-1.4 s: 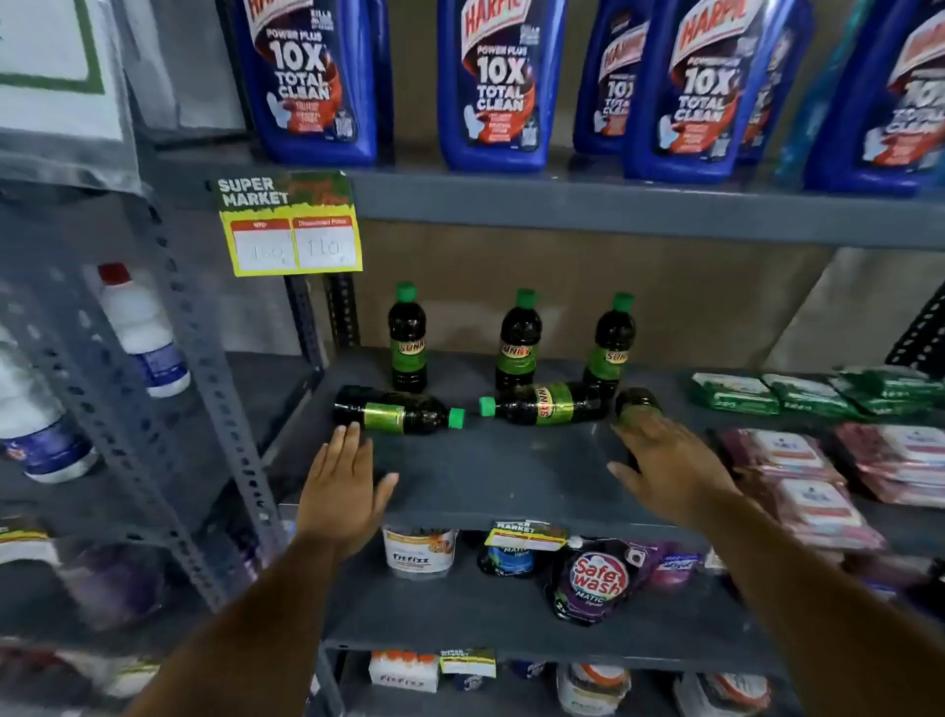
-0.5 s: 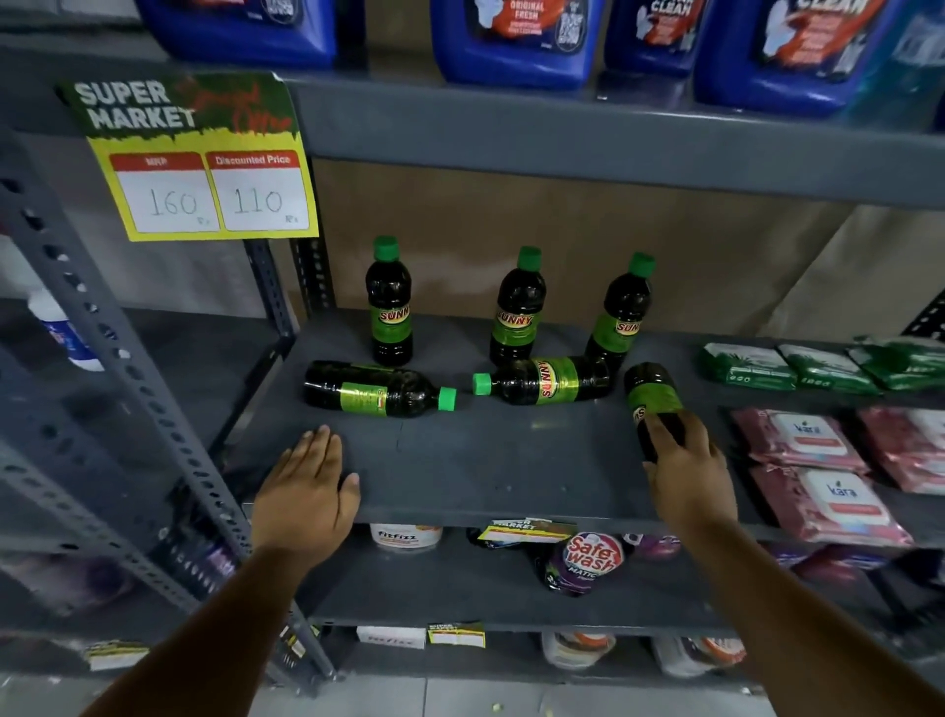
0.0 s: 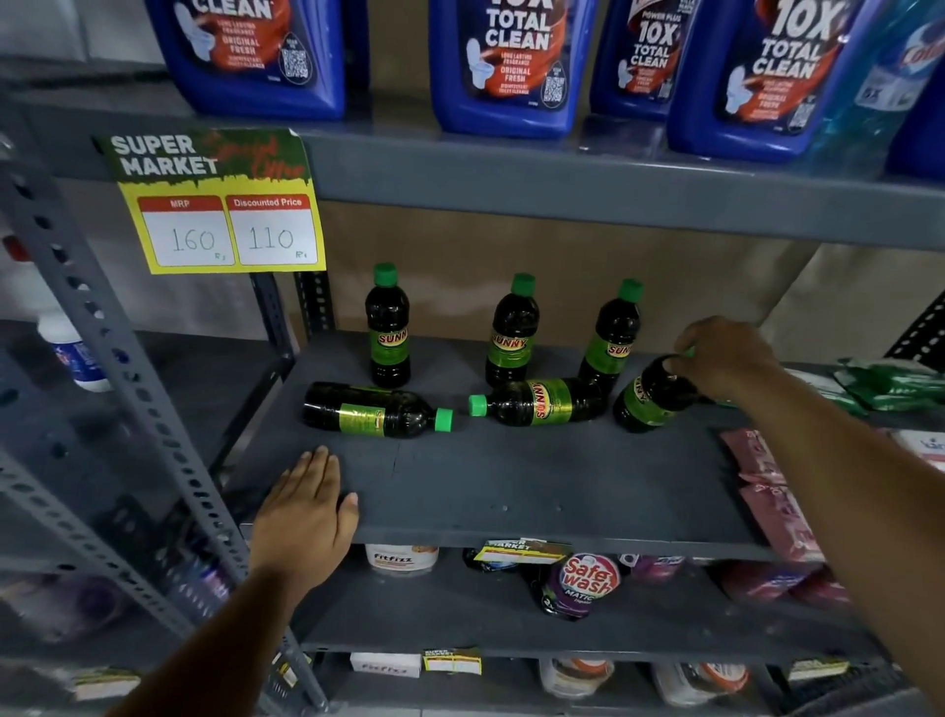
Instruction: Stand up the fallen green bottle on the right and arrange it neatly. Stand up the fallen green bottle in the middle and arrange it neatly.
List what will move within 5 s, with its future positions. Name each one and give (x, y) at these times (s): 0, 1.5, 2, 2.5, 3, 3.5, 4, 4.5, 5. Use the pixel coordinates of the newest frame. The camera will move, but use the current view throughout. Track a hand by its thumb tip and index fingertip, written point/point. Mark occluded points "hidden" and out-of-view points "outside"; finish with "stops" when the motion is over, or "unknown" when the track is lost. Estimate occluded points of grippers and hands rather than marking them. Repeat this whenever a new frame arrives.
dark bottle with green cap and label: (542, 402) (542, 402) (542, 402) (542, 402) (542, 402) (531, 370) stops
right hand: (668, 364)/(684, 356) (631, 376)/(674, 340) (634, 382)/(663, 362) (635, 372)/(707, 324) (550, 416)/(522, 365) (504, 384)/(543, 352) (506, 425)/(540, 374) (500, 407)/(569, 370) (434, 426)/(433, 392)

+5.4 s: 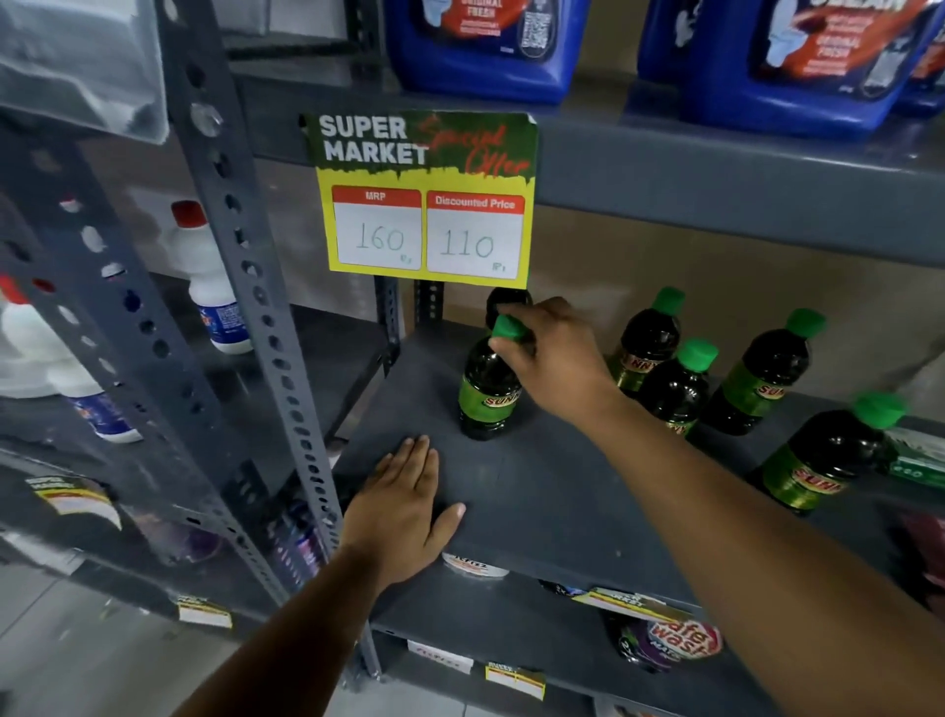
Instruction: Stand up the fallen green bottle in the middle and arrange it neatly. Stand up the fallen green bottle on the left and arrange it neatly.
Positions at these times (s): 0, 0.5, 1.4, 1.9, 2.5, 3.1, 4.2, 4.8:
dark bottle with green cap and label: (672, 402) (672, 402) (672, 402) (672, 402) (672, 402) (660, 408) (652, 477) (652, 477)
dark bottle with green cap and label: (492, 384) (488, 376) (491, 383) (494, 431) (491, 462) stops
left hand: (459, 499)/(426, 455) (457, 499)/(428, 449) (440, 487)/(428, 454) stops
right hand: (495, 341)/(501, 307) (488, 408)/(504, 330) (480, 438)/(497, 392) (486, 487)/(504, 437) (521, 489)/(571, 441) (620, 437)/(668, 411) (700, 506)/(759, 480) (749, 469)/(810, 452)

